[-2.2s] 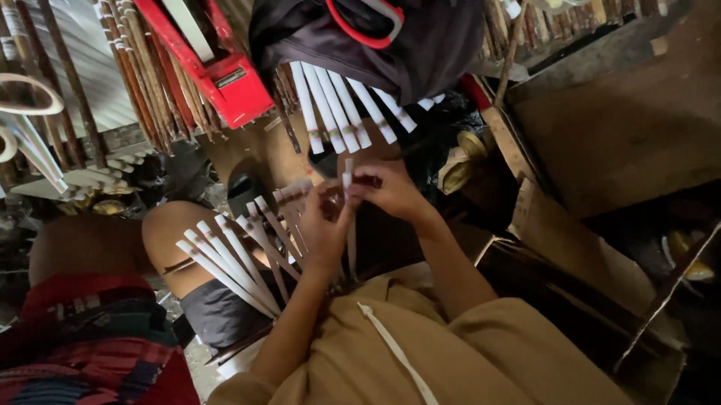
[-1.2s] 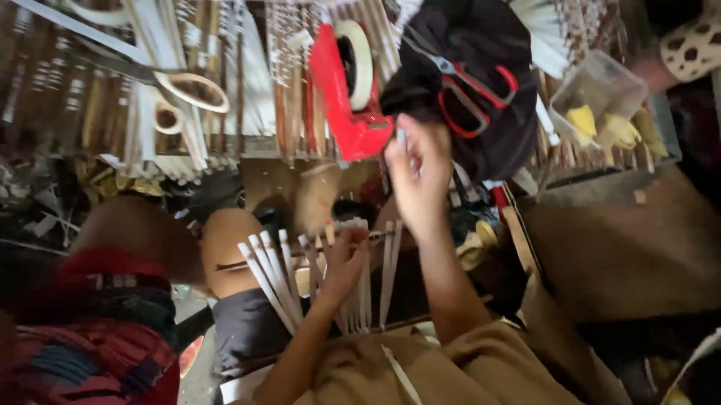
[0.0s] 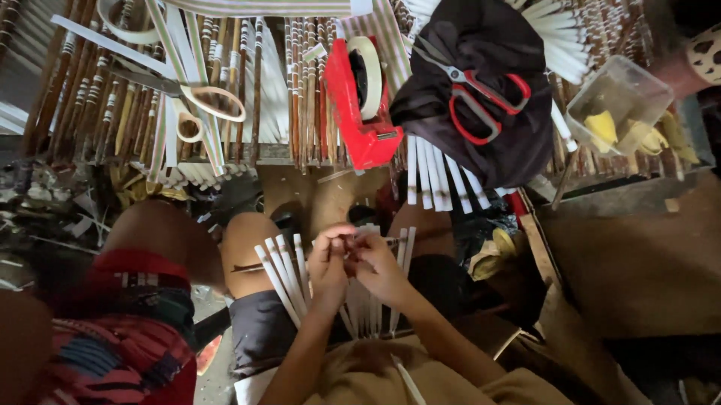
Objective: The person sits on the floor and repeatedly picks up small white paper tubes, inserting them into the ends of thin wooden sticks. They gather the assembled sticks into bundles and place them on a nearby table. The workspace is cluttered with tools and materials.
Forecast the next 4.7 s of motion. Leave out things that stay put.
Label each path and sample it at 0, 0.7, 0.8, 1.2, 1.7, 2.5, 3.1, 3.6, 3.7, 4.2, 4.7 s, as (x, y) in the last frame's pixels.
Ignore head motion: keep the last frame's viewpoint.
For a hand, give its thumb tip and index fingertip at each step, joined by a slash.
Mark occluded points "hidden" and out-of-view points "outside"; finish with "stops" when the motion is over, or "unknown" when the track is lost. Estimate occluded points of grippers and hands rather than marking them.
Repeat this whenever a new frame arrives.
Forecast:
reddish stick with hanging white candles: (344, 290) (347, 293) (350, 292) (339, 280) (345, 278) (344, 279) (334, 284) (347, 280) (352, 280) (327, 253) (318, 245)
left hand: (334, 236)/(352, 228) (346, 233)/(368, 237) (351, 237)/(365, 237) (399, 254)/(400, 245) (414, 266)/(414, 223) (419, 261)/(408, 241) (414, 261)/(405, 251) (352, 231)/(356, 230) (335, 227)/(339, 226) (285, 274)/(258, 219) (273, 251)/(287, 224)
right hand: (343, 254)/(358, 266) (368, 256)/(371, 261) (372, 256)/(373, 260) (432, 230)/(429, 225) (444, 238)/(442, 221) (407, 248)/(409, 241) (403, 261)/(405, 238) (433, 322)/(458, 317) (426, 340)/(430, 332) (425, 274)/(431, 276) (340, 249)/(316, 247)

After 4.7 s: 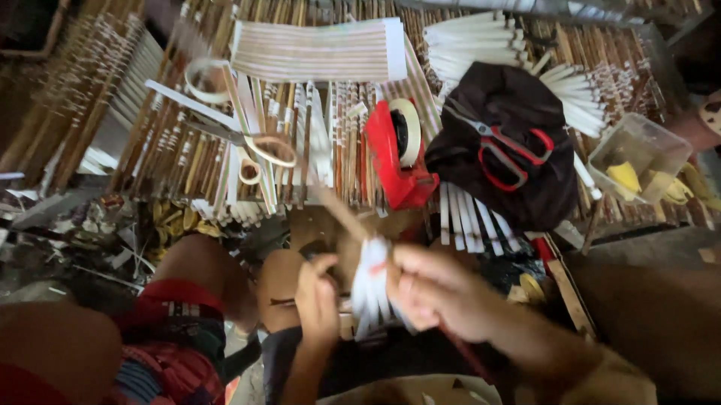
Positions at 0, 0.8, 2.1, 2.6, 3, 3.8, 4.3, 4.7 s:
reddish stick with hanging white candles: (375, 276) (380, 105) (332, 118) (324, 94) (321, 100) (320, 112) (298, 35) (346, 35)
striped label sheet: (319, 51) (319, 51) (317, 48) outside outside outside (183, 26) (137, 40)
left hand: (322, 283)/(333, 259) (347, 274)/(353, 270) (297, 81)/(305, 68) outside outside outside outside outside/(55, 11)
right hand: (397, 280)/(371, 278) (407, 85)/(400, 79) (319, 164)/(318, 132) (309, 116)/(323, 88) (316, 123)/(310, 116) (308, 147)/(309, 131) (289, 70)/(296, 48) outside

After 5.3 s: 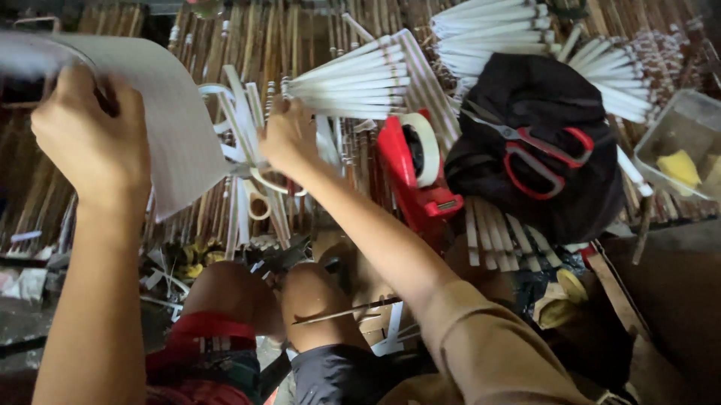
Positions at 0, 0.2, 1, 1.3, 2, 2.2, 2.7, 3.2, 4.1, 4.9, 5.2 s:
reddish stick with hanging white candles: (332, 84) (345, 88) (345, 88) (345, 88) (345, 88) (345, 88) (345, 88) (342, 90) (414, 93) (438, 75) (436, 67)
striped label sheet: (146, 101) (195, 94) (541, 56) (581, 87) stops
bundle of sticks with white candles: hidden hidden hidden hidden (310, 168) (310, 168) (310, 168) (310, 168) (305, 139) (334, 115) (327, 105)
thin bare wooden stick: (372, 305) (372, 305) (372, 305) (372, 305) (382, 306) (386, 303) (384, 300) (390, 302) stops
left hand: (107, 88)/(97, 115) (188, 77)/(180, 79) (518, 92)/(504, 72) (399, 239)/(396, 249) (353, 322)/(341, 316) (355, 306)/(347, 299) (280, 150)/(280, 153) (296, 145)/(285, 155) (353, 174)/(336, 186) (354, 176)/(329, 158) (342, 158)/(332, 151)
right hand: (264, 135)/(277, 102) (314, 258)/(299, 247) (479, 337)/(469, 328) (462, 333)/(451, 322) (446, 291)/(451, 287) (441, 291)/(449, 285) (449, 290)/(450, 278) (441, 296)/(451, 282) (430, 78)/(425, 74) (453, 77)/(440, 64) (452, 65)/(438, 57)

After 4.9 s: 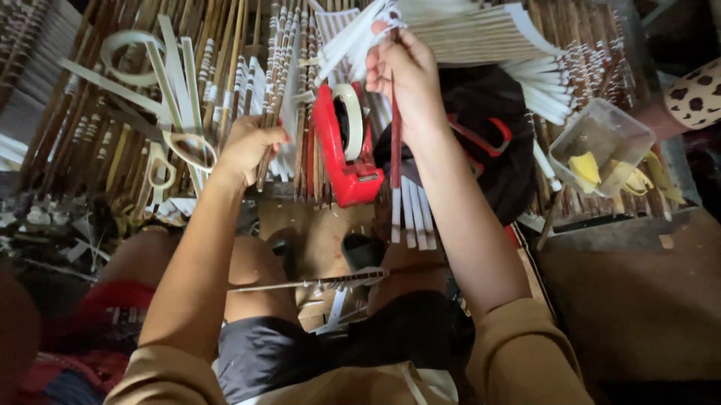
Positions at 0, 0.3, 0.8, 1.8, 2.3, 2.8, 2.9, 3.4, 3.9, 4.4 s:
reddish stick with hanging white candles: (366, 39) (366, 32) (273, 15) (255, 91) (252, 117) (247, 159) stops
bundle of sticks with white candles: (276, 79) (260, 59) (83, 87) (56, 187) (214, 242) (343, 287) (380, 308) (371, 238) (349, 208) (315, 279)
left hand: (288, 141)/(267, 122) (270, 115)/(257, 105) (107, 222)/(89, 216) (122, 380)/(101, 364) unknown
right hand: (381, 44)/(369, 29) (382, 33)/(370, 23) outside (262, 99)/(263, 106) (201, 57)/outside (397, 137)/(391, 128) (451, 149)/(473, 156) (519, 167)/(505, 191) (498, 129)/(487, 144) (382, 251)/(380, 269)

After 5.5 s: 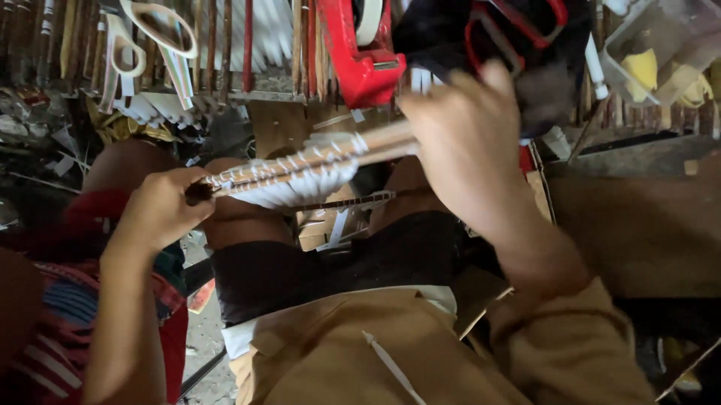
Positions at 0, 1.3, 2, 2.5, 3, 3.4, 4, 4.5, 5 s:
bundle of sticks with white candles: (310, 169) (343, 200) (352, 226) (345, 230) (348, 230) (323, 243) (335, 240) (340, 233) (342, 234)
left hand: (210, 205)/(214, 198) (269, 257)/(269, 253) (289, 218)/(285, 230) (276, 222)/(282, 217) (275, 223)/(284, 211) (235, 188)/(246, 158) (234, 195)/(273, 186) (295, 215)/(280, 186) (301, 213)/(292, 200)
right hand: (406, 116)/(412, 123) (413, 228)/(419, 227) (382, 38)/(381, 46) (400, 71)/(411, 86) (386, 68)/(438, 16) (289, 228)/(287, 238) (275, 217)/(287, 212) (313, 184)/(324, 186) (290, 197)/(298, 187)

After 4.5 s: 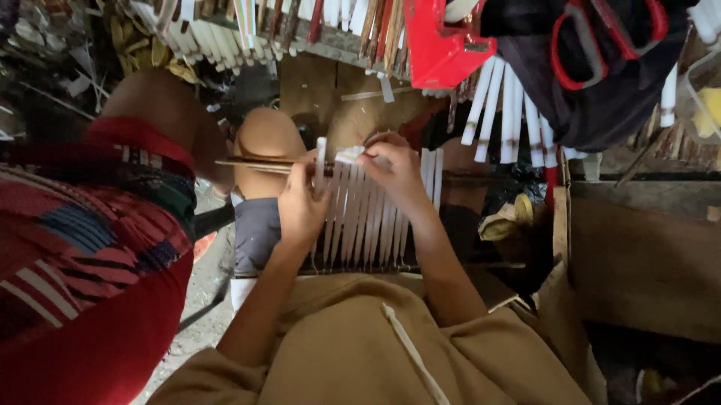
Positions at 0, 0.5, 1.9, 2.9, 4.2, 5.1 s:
left hand: (325, 187)/(316, 154) (333, 186)/(327, 172) (256, 171)/(254, 138) (336, 185)/(326, 161) (346, 189)/(335, 170) (283, 176)/(291, 195)
right hand: (354, 159)/(363, 163) (328, 168)/(336, 159) (270, 205)/(266, 140) (348, 160)/(350, 150) (335, 175)/(334, 175) (487, 52)/(491, 37)

